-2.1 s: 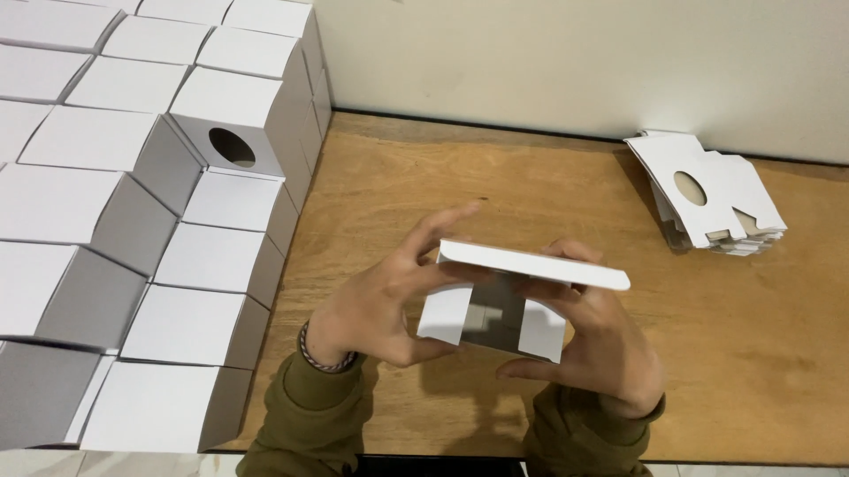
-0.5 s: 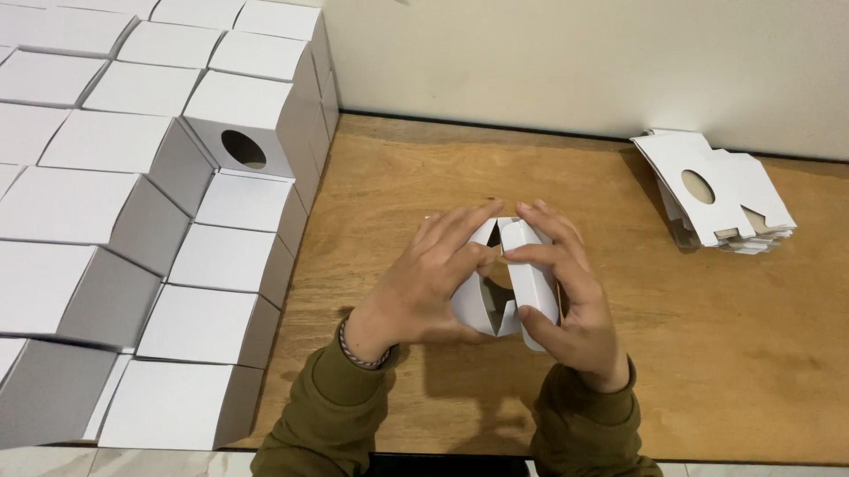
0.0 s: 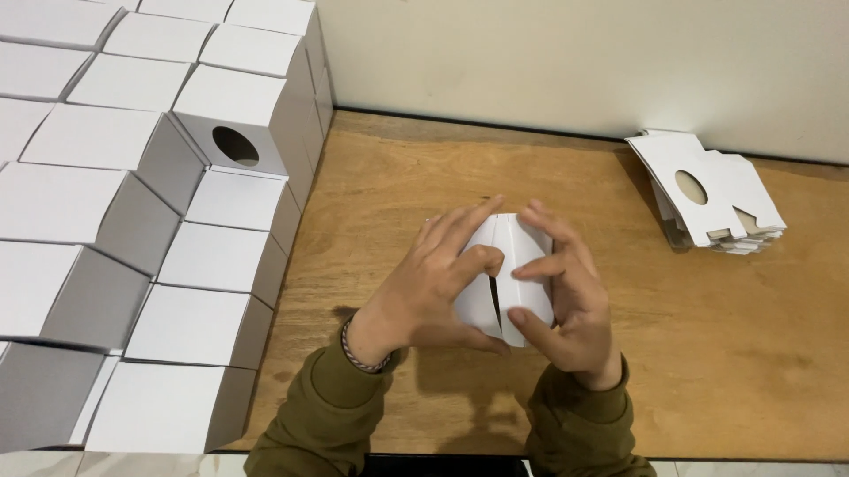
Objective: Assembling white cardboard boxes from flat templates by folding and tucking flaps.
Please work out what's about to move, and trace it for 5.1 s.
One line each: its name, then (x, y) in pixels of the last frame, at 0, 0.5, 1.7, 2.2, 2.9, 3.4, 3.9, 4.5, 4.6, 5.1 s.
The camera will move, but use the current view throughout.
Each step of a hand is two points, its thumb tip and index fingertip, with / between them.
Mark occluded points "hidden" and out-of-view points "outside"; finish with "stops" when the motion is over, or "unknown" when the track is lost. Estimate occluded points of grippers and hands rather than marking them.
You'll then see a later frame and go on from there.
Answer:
white cardboard box with oval hole: (504, 278) (507, 285) (534, 248) (506, 238) (467, 234) (321, 242) (203, 208) (214, 208) (219, 207) (223, 182)
left hand: (512, 352)/(491, 275) (504, 354)/(494, 281) (487, 279)/(504, 254) (520, 306)/(459, 185) (381, 232)/(378, 215) (233, 284)/(246, 231) (190, 249)/(141, 209) (227, 222)/(185, 200) (230, 225)/(187, 201) (249, 236)/(181, 220)
right hand: (510, 307)/(517, 280) (502, 343)/(500, 290) (551, 293)/(556, 286) (629, 345)/(653, 259) (524, 287)/(554, 227) (366, 302)/(397, 235) (244, 241)/(246, 189) (240, 232)/(235, 178) (246, 234)/(241, 178) (285, 236)/(300, 181)

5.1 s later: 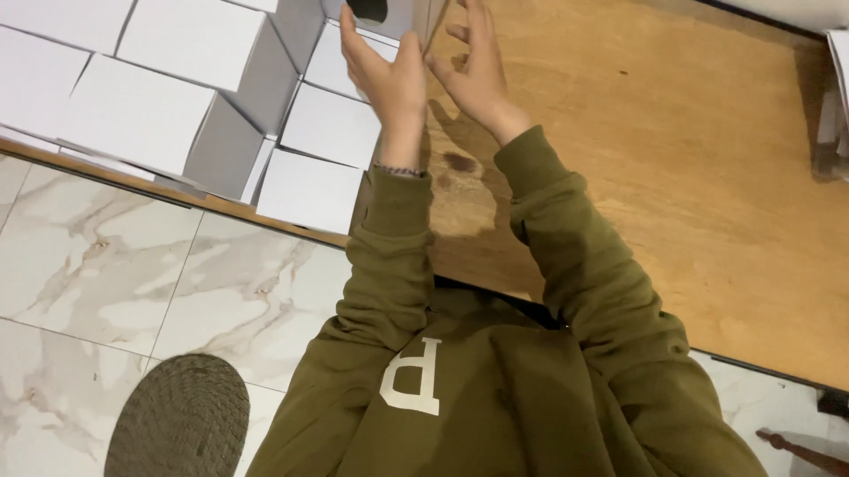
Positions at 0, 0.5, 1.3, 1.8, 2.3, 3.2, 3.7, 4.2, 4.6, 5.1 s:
white cardboard box template with oval hole: (841, 80) (841, 80) (841, 80) outside (830, 161) (681, 137) (758, 136) (680, 87) (730, 54) (716, 43)
left hand: (404, 42)/(342, 10) (690, 110)/(685, 65) outside outside (737, 223)/(767, 184) (700, 139)/(664, 6) (724, 167)/outside (707, 45)/(691, 6) (690, 80)/(697, 43) (692, 94)/(670, 70)
right hand: (429, 54)/outside (705, 98)/(763, 63) outside outside (814, 156)/(786, 124) (673, 208)/(756, 71) (709, 186)/(791, 79) (755, 147)/(794, 25) (740, 146)/(783, 74) (803, 115)/(830, 116)

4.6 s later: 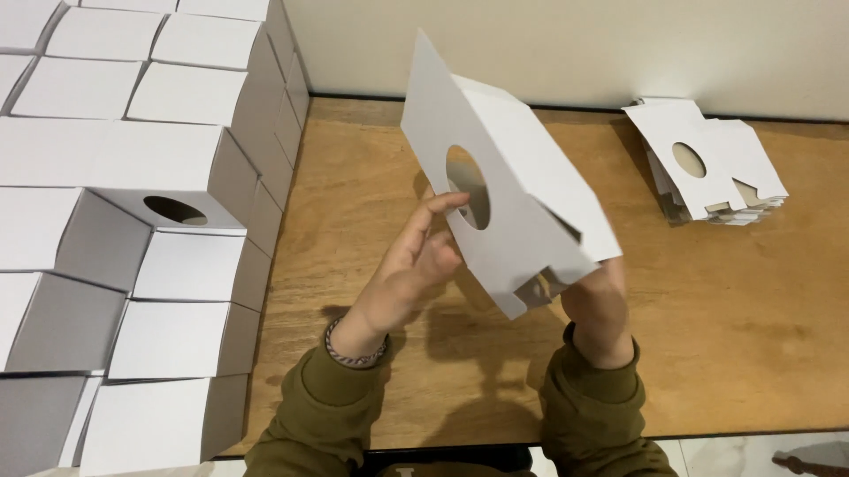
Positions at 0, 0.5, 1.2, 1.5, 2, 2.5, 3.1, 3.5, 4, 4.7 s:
white cardboard box template with oval hole: (507, 192) (485, 192) (500, 227) (502, 239) (499, 247) (478, 246) (484, 232) (484, 226) (464, 221) (455, 262)
left hand: (451, 251)/(468, 195) (474, 248)/(452, 225) (493, 264)/(466, 215) (484, 252)/(475, 206) (414, 265)/(437, 169) (433, 203)/(436, 175) (448, 204)/(442, 161) (462, 245)/(440, 162) (459, 264)/(436, 174) (449, 302)/(482, 243)
right hand: (553, 267)/(565, 192) (579, 242)/(592, 248) (511, 287)/(587, 214) (503, 301)/(575, 202) (486, 316)/(546, 217) (463, 328)/(505, 240) (470, 309)/(534, 212) (476, 323)/(541, 211) (514, 280)/(506, 233) (492, 300)/(514, 285)

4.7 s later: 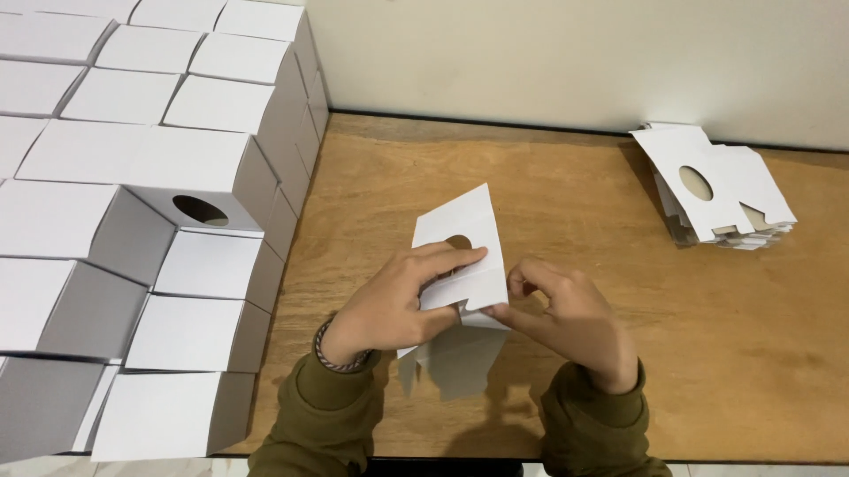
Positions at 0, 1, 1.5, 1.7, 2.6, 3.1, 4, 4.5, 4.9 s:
white cardboard box template with oval hole: (458, 272) (508, 215) (493, 239) (497, 243) (476, 224) (511, 218) (467, 233) (516, 198) (491, 205)
left hand: (451, 308)/(484, 254) (450, 232)/(448, 171) (456, 228)/(431, 191) (457, 226)/(434, 191) (441, 227)/(412, 201) (466, 259)/(471, 222) (396, 257)/(411, 223) (444, 233)/(383, 151) (446, 228)/(450, 207)
right hand: (493, 310)/(514, 296) (550, 242)/(564, 257) (500, 281)/(546, 217) (478, 319)/(556, 218) (475, 292)/(517, 235) (529, 254)/(578, 217) (532, 295)/(502, 271) (515, 268)/(554, 219) (489, 288)/(533, 242)

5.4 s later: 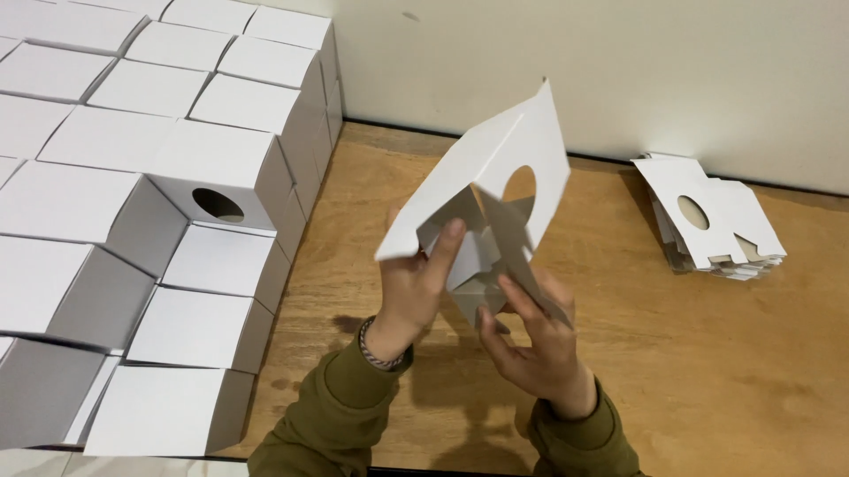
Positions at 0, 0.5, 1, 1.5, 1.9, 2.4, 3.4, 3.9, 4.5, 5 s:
white cardboard box template with oval hole: (484, 212) (535, 221) (541, 245) (494, 281) (483, 253) (482, 249) (484, 244) (485, 235) stops
left hand: (457, 227)/(441, 200) (485, 284)/(411, 170) (482, 297)/(476, 265) (507, 333)/(510, 260) (498, 289)/(494, 246) (482, 280)/(475, 219) (487, 252)/(455, 192) (508, 271)/(484, 219) (507, 277)/(488, 222) (511, 283)/(493, 218)
right hand: (487, 310)/(503, 281) (598, 294)/(687, 315) (597, 279)/(553, 281) (540, 321)/(511, 346) (539, 312)/(563, 276) (540, 272)/(546, 271) (565, 277)/(538, 265) (509, 309)/(529, 270) (526, 275)/(535, 262) (522, 284)/(570, 258)

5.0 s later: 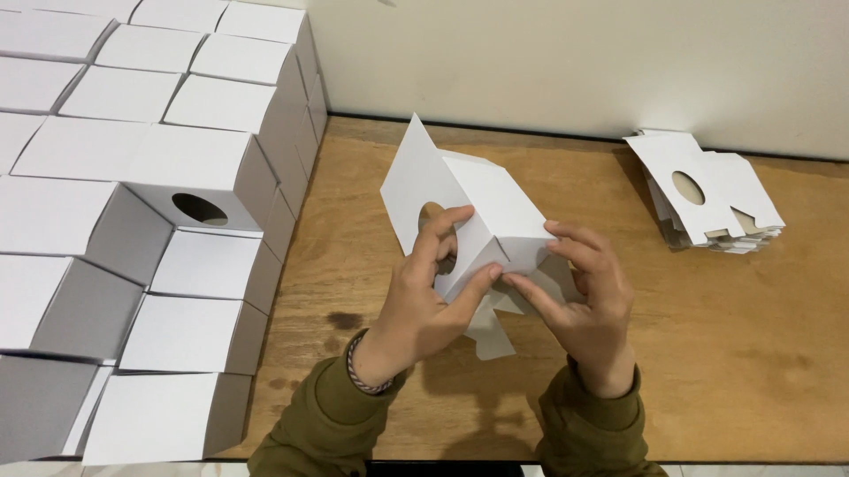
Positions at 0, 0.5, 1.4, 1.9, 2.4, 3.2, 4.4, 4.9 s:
white cardboard box template with oval hole: (471, 225) (475, 233) (481, 232) (480, 238) (485, 244) (513, 247) (504, 253) (494, 253)
left hand: (496, 272)/(474, 206) (476, 272)/(459, 188) (472, 260)/(478, 228) (475, 269)/(482, 234) (480, 276)/(479, 230) (487, 318)/(452, 222) (511, 313)/(468, 211) (500, 304)/(491, 236)
right hand: (509, 272)/(555, 243) (532, 241)/(541, 250) (474, 308)/(504, 276) (493, 308)/(502, 264) (497, 311)/(504, 274) (602, 377)/(738, 288) (535, 311)/(554, 310) (536, 304)/(553, 298)

